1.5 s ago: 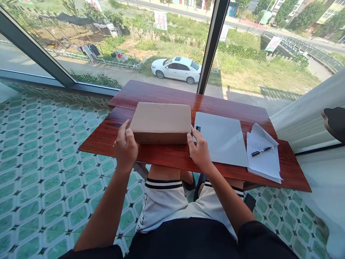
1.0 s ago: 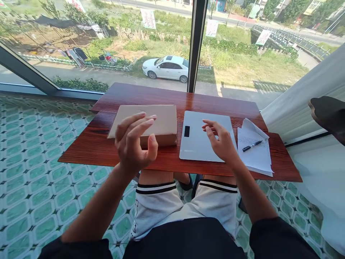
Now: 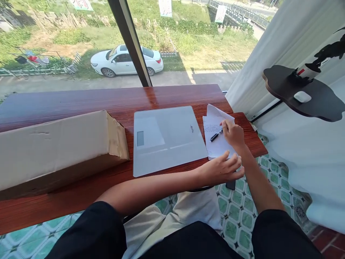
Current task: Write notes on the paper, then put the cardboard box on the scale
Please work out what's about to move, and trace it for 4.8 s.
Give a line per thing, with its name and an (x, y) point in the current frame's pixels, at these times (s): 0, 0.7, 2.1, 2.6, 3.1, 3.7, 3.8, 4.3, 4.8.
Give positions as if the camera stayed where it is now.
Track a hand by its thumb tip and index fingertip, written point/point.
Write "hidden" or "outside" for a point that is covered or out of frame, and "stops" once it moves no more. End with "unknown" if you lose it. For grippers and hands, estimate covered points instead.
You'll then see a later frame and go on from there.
black pen: (219, 133) (227, 122) (239, 128) stops
left hand: (232, 172)/(242, 169) (228, 175)/(236, 169) (226, 170)/(234, 165) stops
right hand: (223, 123)/(221, 125) (231, 125)/(227, 120) (225, 123)/(229, 131) stops

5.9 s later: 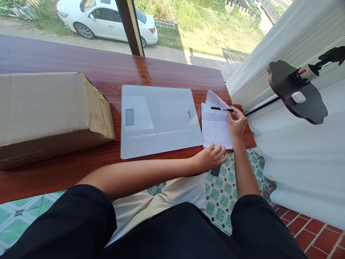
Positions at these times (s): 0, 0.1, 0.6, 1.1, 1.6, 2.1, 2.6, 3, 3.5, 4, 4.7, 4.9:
brown cardboard box: (50, 117) (50, 117) (50, 117) (50, 117) (50, 117) (50, 117) (50, 117) (50, 117) (50, 117) outside outside outside
black pen: (224, 109) (221, 110) (217, 114) stops
left hand: (217, 159)/(226, 155) (217, 159)/(226, 155) (217, 159)/(225, 155) (215, 167)/(224, 167) (182, 170)/(192, 172) (113, 171)/(124, 169) (71, 186)/(75, 189) (10, 197)/(45, 198) outside unknown
right hand: (229, 114)/(231, 107) (228, 113)/(229, 107) (228, 112)/(225, 111) unknown

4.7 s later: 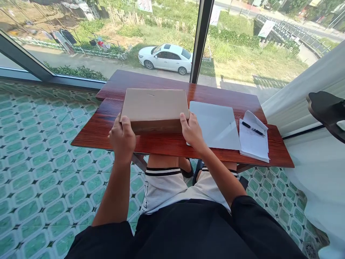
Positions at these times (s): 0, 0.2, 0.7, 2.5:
brown cardboard box: (155, 110) (160, 107) (192, 104) (222, 114)
left hand: (124, 116)/(124, 112) (128, 113)/(128, 109) (167, 108)/(164, 103) (198, 114)/(198, 107)
right hand: (182, 113)/(181, 109) (188, 111)/(187, 107) (219, 111)/(216, 107) (251, 121)/(240, 119)

